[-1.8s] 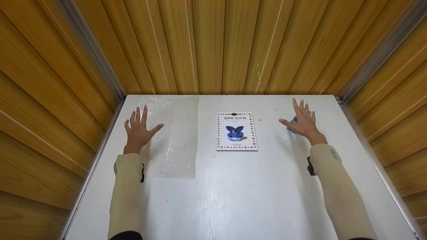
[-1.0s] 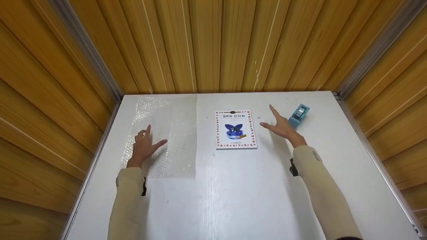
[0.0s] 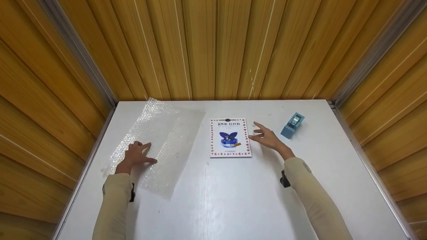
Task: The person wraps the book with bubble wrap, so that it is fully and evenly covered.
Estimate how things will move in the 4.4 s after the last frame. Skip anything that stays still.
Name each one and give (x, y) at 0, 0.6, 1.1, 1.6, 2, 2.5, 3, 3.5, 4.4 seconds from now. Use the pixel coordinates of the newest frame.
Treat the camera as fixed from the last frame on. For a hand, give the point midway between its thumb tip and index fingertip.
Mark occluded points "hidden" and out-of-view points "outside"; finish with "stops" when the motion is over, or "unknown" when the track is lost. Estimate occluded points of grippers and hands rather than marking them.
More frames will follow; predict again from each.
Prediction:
left hand: (156, 154) (152, 153) (158, 145) (200, 141) (215, 147) (215, 146) (215, 147) (216, 148) (223, 145)
right hand: (255, 131) (251, 135) (251, 137) (252, 140) (252, 142) (251, 145) (251, 149) (252, 152) (255, 153)

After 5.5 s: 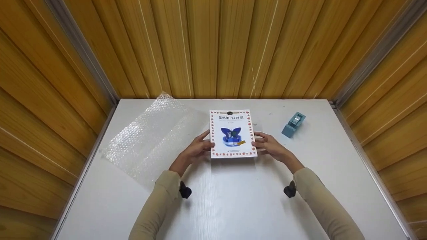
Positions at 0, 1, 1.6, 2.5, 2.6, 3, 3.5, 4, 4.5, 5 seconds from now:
white book with blue cover picture: (232, 133) (200, 130) (175, 128) (163, 132) stops
left hand: (217, 139) (184, 136) (160, 137) (149, 142) (149, 142) (148, 143) (150, 144) stops
right hand: (255, 140) (224, 138) (197, 134) (185, 141) (184, 142) (183, 144) (182, 145) (183, 142) (192, 119) (191, 109)

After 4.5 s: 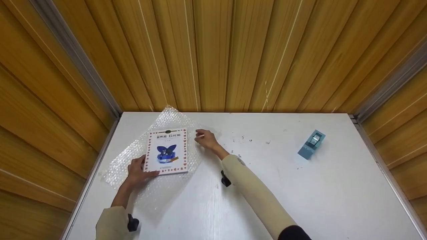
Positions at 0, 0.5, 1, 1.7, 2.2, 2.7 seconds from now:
left hand: (156, 166) (156, 166) (156, 165) (155, 165) (163, 160) (164, 163)
right hand: (199, 137) (198, 125) (194, 123) (192, 133) (192, 135) (195, 142)

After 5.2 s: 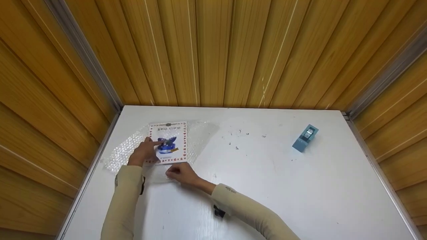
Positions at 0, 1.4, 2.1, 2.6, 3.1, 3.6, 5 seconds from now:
left hand: (164, 153) (169, 152) (169, 146) (169, 141) (170, 144) (170, 144) (172, 150)
right hand: (170, 176) (177, 160) (191, 160) (195, 159) (197, 159) (201, 158) (203, 148)

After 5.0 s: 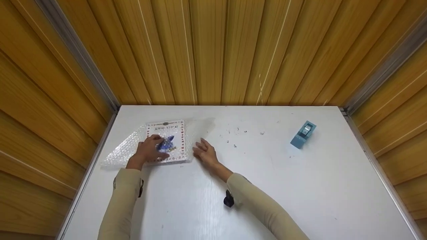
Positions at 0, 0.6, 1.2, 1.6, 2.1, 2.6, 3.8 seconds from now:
right hand: (201, 146) (194, 143) (185, 148) (182, 149) (180, 151) (180, 150) (178, 143)

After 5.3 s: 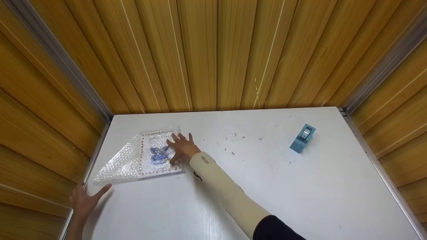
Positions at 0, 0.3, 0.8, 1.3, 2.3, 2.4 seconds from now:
clear bubble wrap sheet: (152, 155) (152, 155) (152, 155) (156, 153) (161, 153) (161, 152)

